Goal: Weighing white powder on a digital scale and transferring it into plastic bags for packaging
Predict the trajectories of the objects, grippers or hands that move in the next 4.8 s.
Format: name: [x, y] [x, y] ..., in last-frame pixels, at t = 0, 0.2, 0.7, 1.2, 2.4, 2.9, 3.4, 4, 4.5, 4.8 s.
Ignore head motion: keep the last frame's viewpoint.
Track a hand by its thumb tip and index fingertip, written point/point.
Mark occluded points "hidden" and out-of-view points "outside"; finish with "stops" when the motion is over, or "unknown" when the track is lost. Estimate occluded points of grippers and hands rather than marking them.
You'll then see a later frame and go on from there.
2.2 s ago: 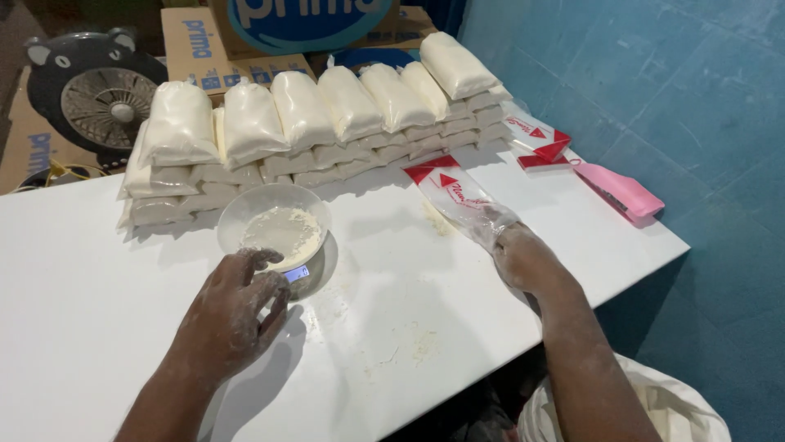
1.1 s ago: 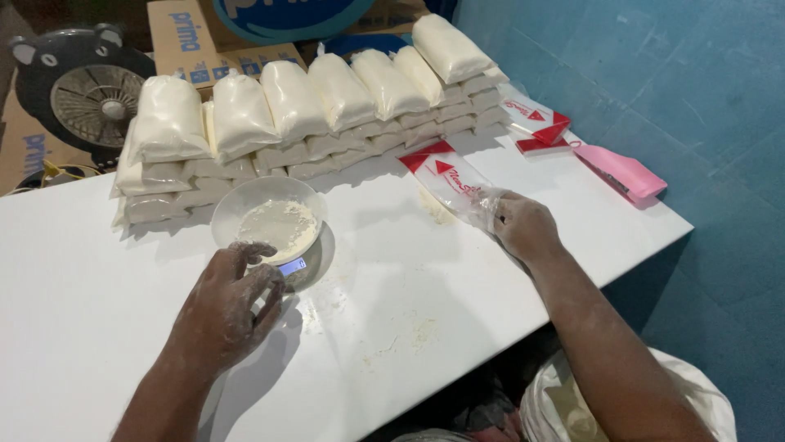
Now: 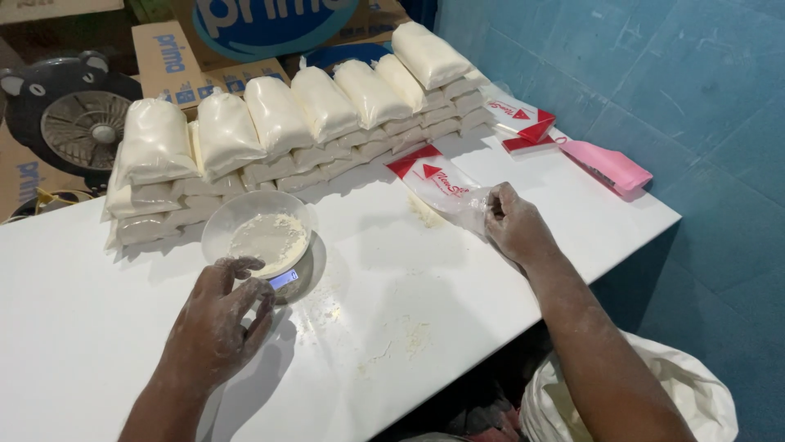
clear plastic bag: hidden hidden hidden [519, 209] [361, 250] [316, 221] [262, 305] [272, 290] [292, 327] [306, 350]
left hand: [273, 310]/[267, 295] [269, 312]/[266, 296] [270, 310]/[266, 295] [278, 308]/[278, 294] [322, 417]/[330, 289] [264, 274]/[273, 279] [239, 264]/[261, 287] [257, 280]/[247, 280] [214, 261]/[238, 273] [218, 264]/[239, 280]
right hand: [488, 214]/[490, 203] [496, 205]/[498, 211] [518, 224]/[497, 213] [548, 193]/[544, 192] [404, 148]/[399, 128] [408, 153]/[409, 146] [234, 335]/[236, 288] [281, 247]/[268, 234] [261, 274]/[261, 262] [271, 251]/[278, 264]

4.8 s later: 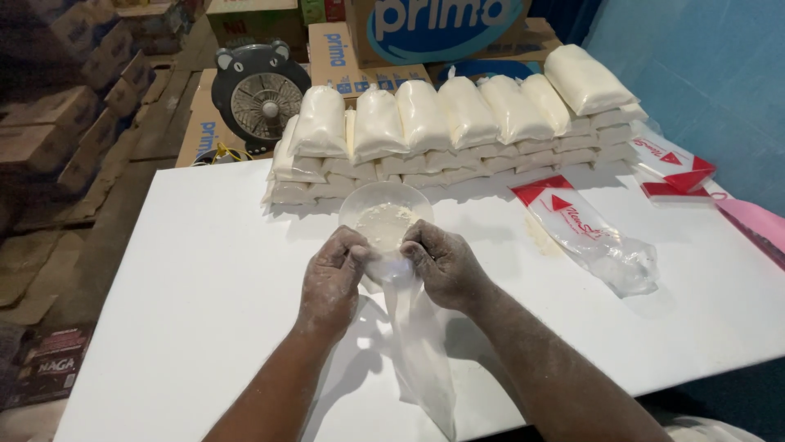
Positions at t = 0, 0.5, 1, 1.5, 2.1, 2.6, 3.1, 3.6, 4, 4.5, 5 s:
clear plastic bag: [417, 338] [419, 344] [452, 339] [457, 346] [435, 354] [477, 315] [530, 317] [723, 388] outside outside outside
left hand: [364, 239]/[374, 257] [373, 242]/[392, 254] [413, 283]/[411, 287] [372, 258]/[380, 278] [379, 260]/[376, 303] [417, 270]/[434, 300] [501, 256]/[475, 286] [692, 375]/[665, 379] outside outside outside
right hand: [404, 239]/[405, 252] [410, 230]/[408, 250] [419, 218]/[419, 243] [422, 240]/[423, 264] [421, 280]/[436, 292] [448, 259]/[449, 268] [517, 242]/[506, 256] [751, 378]/[727, 394] outside outside outside

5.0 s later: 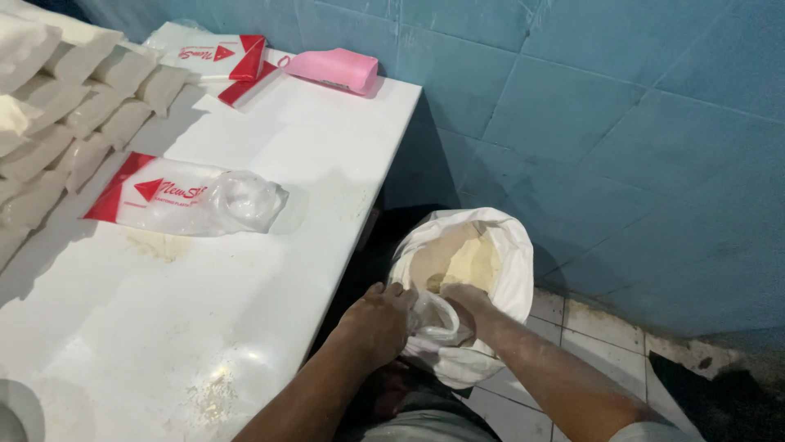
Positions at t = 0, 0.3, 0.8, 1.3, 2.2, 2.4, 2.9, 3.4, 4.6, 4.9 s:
clear plastic bag: [433, 319] [438, 322] [434, 313] [431, 311] [438, 305] [440, 311] [437, 307] [439, 307] [432, 301] [434, 298]
small powder scoop: hidden hidden hidden hidden [456, 259] [449, 270] [432, 280] [436, 270] [452, 306] [468, 262]
left hand: [403, 324]/[412, 303] [409, 330]/[413, 330] [418, 326]/[413, 319] [410, 322]/[412, 310] [428, 314]/[410, 311] [429, 313]/[412, 314] [438, 312]/[425, 314] [436, 305]/[419, 312] [415, 309]/[404, 315] [422, 307]/[410, 314]
right hand: [441, 291]/[442, 290] [490, 242]/[489, 220] [460, 237]/[458, 232] [428, 284]/[432, 286] [480, 239]/[487, 239] [465, 246]/[478, 256] [437, 284]/[443, 282] [449, 267]/[455, 263] [453, 284]/[459, 289] [485, 243]/[489, 232]

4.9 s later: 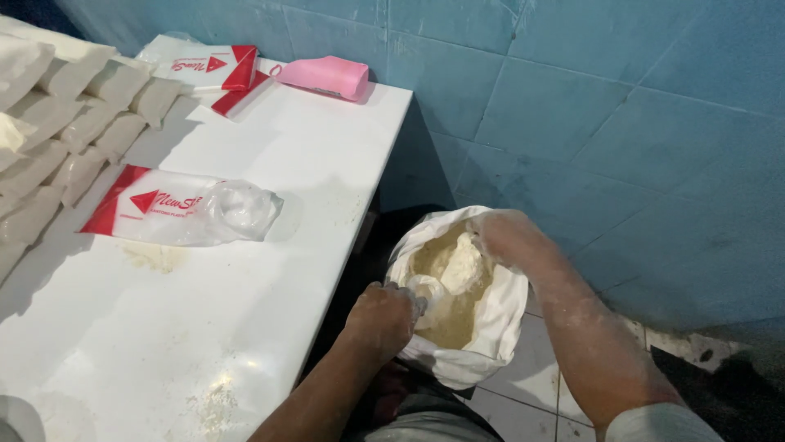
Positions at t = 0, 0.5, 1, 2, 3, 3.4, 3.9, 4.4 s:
small powder scoop: [461, 264] [427, 271] [424, 277] hidden [459, 251] [426, 268] [430, 257] [443, 257]
left hand: [416, 310]/[405, 318] [418, 309]/[401, 320] [424, 306]/[410, 319] [416, 317]/[428, 316] [431, 304]/[416, 293] [427, 296]/[419, 280] [426, 294]/[415, 288] [420, 297]/[408, 287]
right hand: [476, 244]/[480, 233] [435, 257]/[445, 257] [429, 262]/[429, 260] [465, 258]/[467, 265] [485, 226]/[482, 226] [439, 259]/[436, 257] [439, 245]/[443, 241] [451, 274]/[460, 280]

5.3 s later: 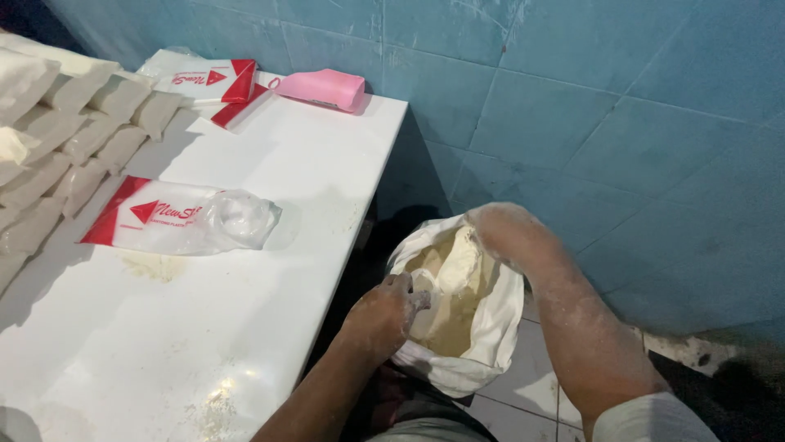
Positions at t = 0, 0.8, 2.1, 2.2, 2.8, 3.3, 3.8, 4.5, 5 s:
small powder scoop: [459, 260] hidden hidden [453, 290] [429, 265] [426, 273] [460, 259] hidden hidden
left hand: [424, 301]/[408, 295] [423, 299]/[416, 290] [410, 305]/[407, 294] [413, 303]/[408, 293] [415, 303]/[409, 293] [432, 304]/[427, 291] [420, 304]/[414, 292] [417, 305]/[414, 288] [426, 293]/[417, 284]
right hand: [468, 234]/[467, 223] [421, 267]/[422, 269] [445, 312]/[456, 309] [456, 281]/[465, 281] [442, 240]/[439, 232] [425, 258]/[432, 258] [477, 243]/[477, 230] [444, 316]/[427, 286] [451, 294]/[445, 264]

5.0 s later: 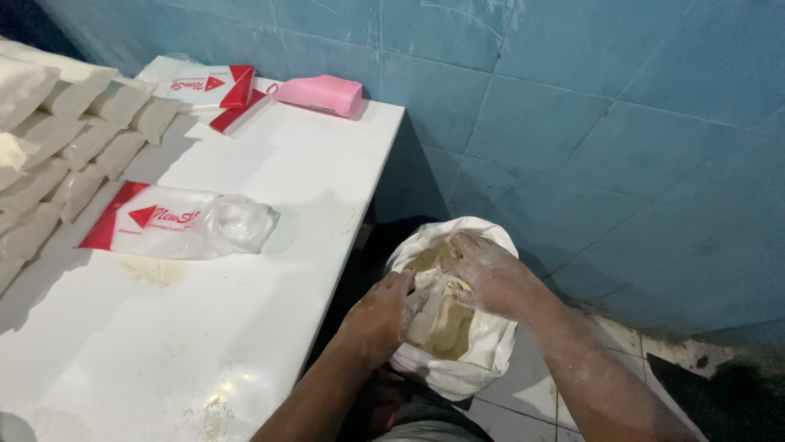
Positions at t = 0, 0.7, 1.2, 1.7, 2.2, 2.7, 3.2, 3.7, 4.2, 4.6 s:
clear plastic bag: [429, 307] [431, 309] [439, 280] [441, 277] [411, 240] [154, 263] outside outside outside outside
left hand: [426, 295]/[417, 287] [418, 303]/[414, 294] [422, 268]/[432, 265] [423, 261]/[429, 262] [377, 213]/[386, 221] outside outside outside outside outside
right hand: [451, 297]/[445, 267] [458, 274]/[452, 280] [472, 257]/[484, 255] [491, 254]/[476, 245] [472, 200]/[470, 212] [219, 121]/[203, 136] outside outside outside outside

